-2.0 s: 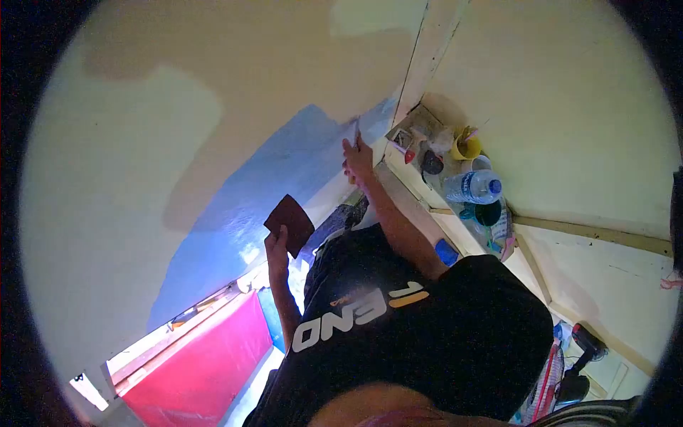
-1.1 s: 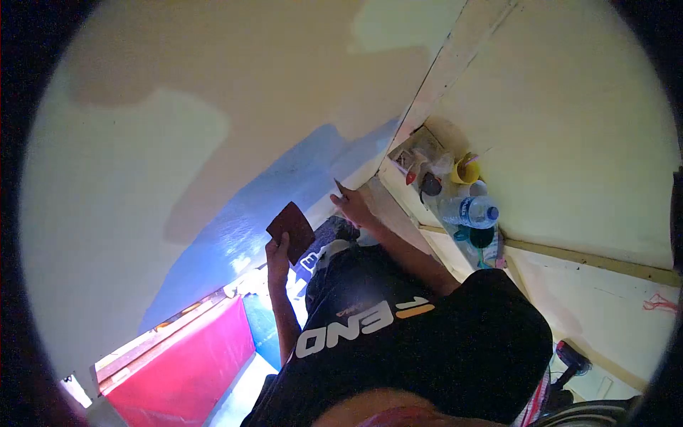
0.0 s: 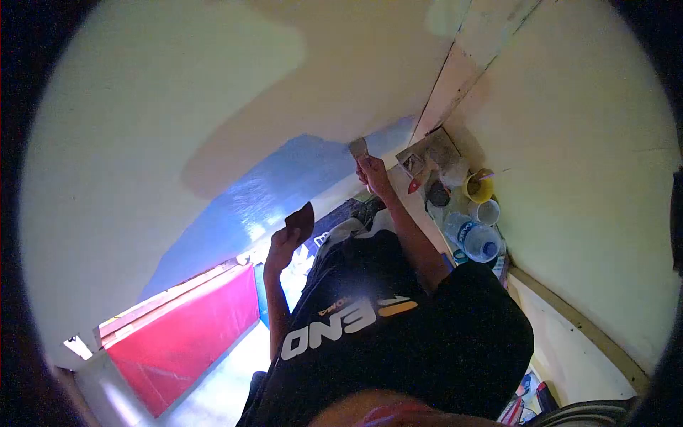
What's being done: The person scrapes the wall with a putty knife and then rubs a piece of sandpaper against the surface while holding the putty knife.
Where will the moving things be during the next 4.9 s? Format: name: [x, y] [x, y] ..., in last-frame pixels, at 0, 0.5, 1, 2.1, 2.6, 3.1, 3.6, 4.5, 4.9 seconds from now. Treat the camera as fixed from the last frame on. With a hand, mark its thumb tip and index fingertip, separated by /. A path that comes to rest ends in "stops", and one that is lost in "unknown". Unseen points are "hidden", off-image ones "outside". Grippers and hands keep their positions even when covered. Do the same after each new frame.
putty knife with yellow handle: [362, 156] [359, 157] [365, 156] [360, 157] [354, 160] [355, 159] [353, 156] [338, 168] [351, 157]
left hand: [297, 230]/[299, 235] [294, 240]/[297, 244] [288, 231]/[292, 236] [283, 226]/[291, 230] [278, 224]/[285, 219] [276, 225]/[285, 220] [280, 219]/[289, 219] [289, 222]/[297, 220] [286, 225]/[295, 225]
right hand: [360, 156]/[361, 170] [357, 159]/[359, 174] [360, 159]/[364, 172] [354, 154]/[359, 171] [346, 161]/[352, 175] [350, 158]/[350, 174] [348, 157]/[349, 173] [339, 170]/[342, 184] [350, 159]/[352, 174]

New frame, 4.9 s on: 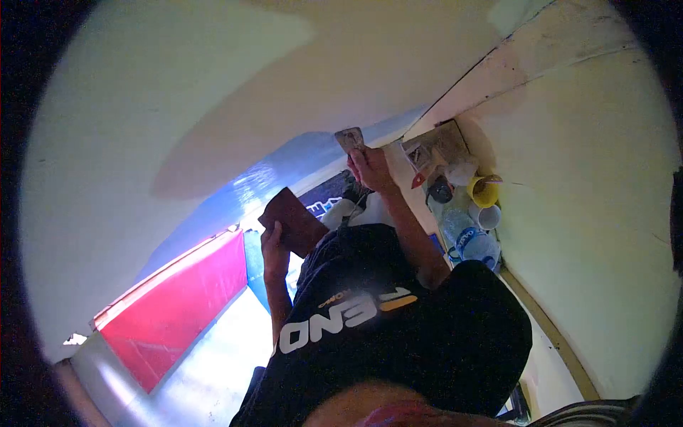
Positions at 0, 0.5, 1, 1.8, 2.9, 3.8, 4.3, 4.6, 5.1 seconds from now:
dark brown sandpaper: [292, 222] [287, 218] [282, 223] [278, 229] [127, 213] [93, 258] hidden hidden hidden
putty knife with yellow handle: [353, 147] [354, 147] [345, 153] [340, 155] [283, 214] [147, 209] [119, 234] [123, 232] [103, 242]
left hand: [277, 220]/[288, 217] [270, 218]/[281, 215] [264, 222]/[276, 219] [264, 227]/[273, 226] [128, 238]/[137, 225] [106, 244]/[62, 265] unknown
right hand: [351, 150]/[352, 165] [353, 152]/[353, 169] [344, 158]/[338, 173] [341, 157]/[334, 173] [281, 238]/[272, 233] [139, 231]/[167, 224] [119, 252]/[151, 254] [123, 251]/[155, 255] [103, 260]/[135, 261]

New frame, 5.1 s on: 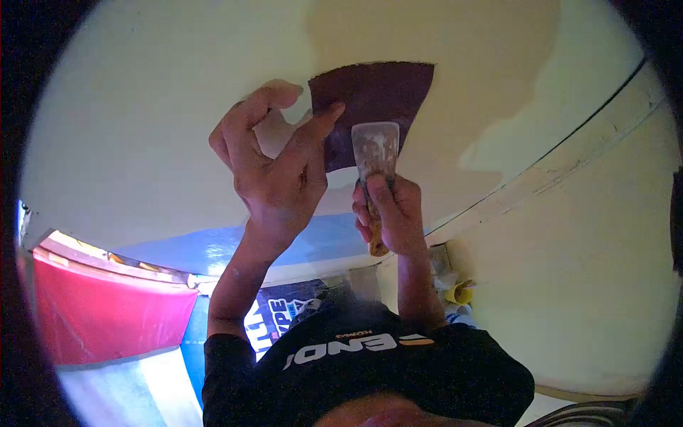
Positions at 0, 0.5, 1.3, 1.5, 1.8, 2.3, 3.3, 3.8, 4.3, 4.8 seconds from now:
dark brown sandpaper: [368, 112] [365, 109] [361, 95] [361, 95] [362, 98] [355, 102] [345, 102] [353, 97] [351, 97] [346, 95]
putty knife with yellow handle: [376, 169] [372, 156] [374, 144] [375, 153] [380, 163] [386, 147] [379, 138] [378, 127] [384, 152] [380, 123]
left hand: [310, 132]/[332, 110] [310, 130]/[325, 108] [314, 129]/[321, 101] [319, 127]/[324, 99] [316, 130]/[328, 106] [316, 136]/[324, 103] [306, 136]/[299, 84] [323, 149]/[306, 85] [314, 155]/[300, 84] [310, 152]/[298, 81]
right hand: [370, 175]/[357, 198] [370, 162]/[357, 195] [367, 153]/[356, 184] [370, 164]/[363, 195] [374, 169]/[367, 189] [359, 182]/[384, 121] [368, 168]/[370, 108] [364, 164]/[368, 101] [368, 180]/[374, 125] [368, 159]/[369, 96]

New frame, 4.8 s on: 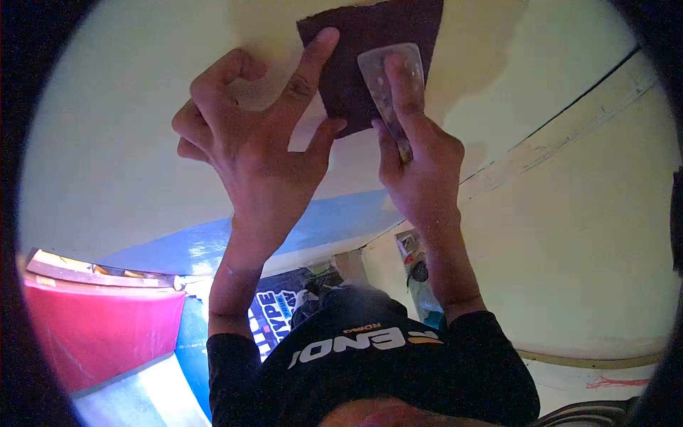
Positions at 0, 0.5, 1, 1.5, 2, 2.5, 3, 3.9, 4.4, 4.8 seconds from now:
dark brown sandpaper: [370, 64] [371, 63] [374, 71] [361, 101] [360, 129] [359, 143] stops
putty knife with yellow handle: [397, 95] [394, 128] [403, 126] [374, 144] [368, 171] [368, 164] [366, 183] [360, 181] [366, 172] [380, 222]
left hand: [323, 126]/[323, 45] [322, 132]/[325, 48] [320, 133]/[339, 61] [319, 153]/[335, 97] [327, 174]/[323, 127] [324, 180]/[334, 141] [322, 181]/[335, 140] [323, 181]/[333, 140] [327, 181]/[336, 142] [325, 183]/[330, 140]
right hand: [381, 132]/[390, 67] [390, 161]/[389, 99] [389, 156]/[403, 94] [364, 170]/[375, 122] [362, 189]/[370, 149] [361, 184]/[369, 143] [360, 198]/[364, 162] [355, 196]/[360, 160] [359, 192]/[366, 153] [390, 235]/[355, 222]

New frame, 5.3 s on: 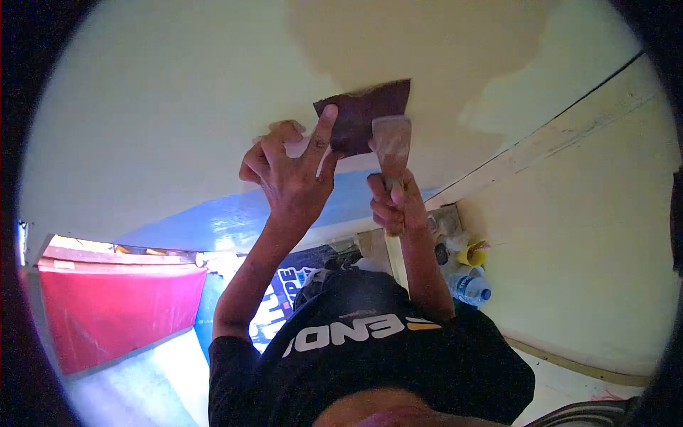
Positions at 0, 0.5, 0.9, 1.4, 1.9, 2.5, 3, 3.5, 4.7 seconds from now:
putty knife with yellow handle: [393, 158] [378, 165] [376, 150] [376, 165] [376, 158] [375, 156] [375, 151] [373, 168] [381, 150]
right hand: [399, 184]/[372, 158] [383, 190]/[370, 179] [384, 181]/[380, 196] [381, 184]/[380, 201] [385, 183]/[380, 195] [382, 181]/[376, 191] [380, 177]/[383, 192] [381, 196]/[374, 198] [386, 187]/[380, 183]

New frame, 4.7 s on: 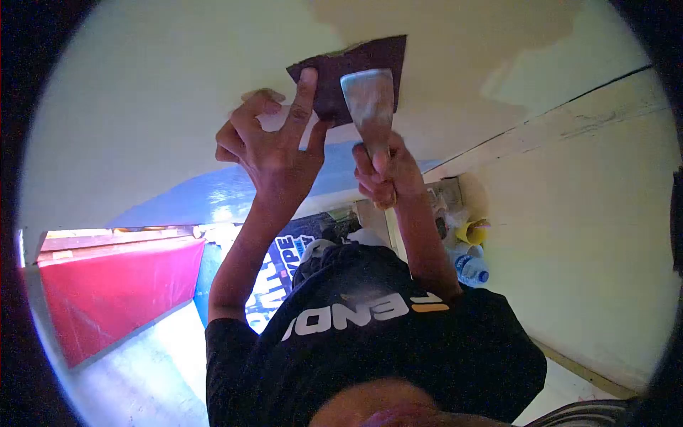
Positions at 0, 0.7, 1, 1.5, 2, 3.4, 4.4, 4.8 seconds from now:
putty knife with yellow handle: [374, 120] [395, 150] [372, 113] [368, 126] [368, 108] [361, 187] [371, 138] [385, 170]
left hand: [318, 127]/[319, 78] [323, 124]/[308, 73] [320, 125]/[310, 75] [315, 122]/[317, 73] [321, 126]/[311, 74] [321, 127]/[311, 75] [321, 121]/[301, 72] [320, 124]/[297, 75]
right hand: [379, 162]/[372, 157] [387, 187]/[376, 161] [361, 149]/[370, 113] [359, 149]/[360, 118] [361, 141]/[362, 109] [357, 204]/[359, 177] [397, 149]/[365, 140] [407, 192]/[379, 179]

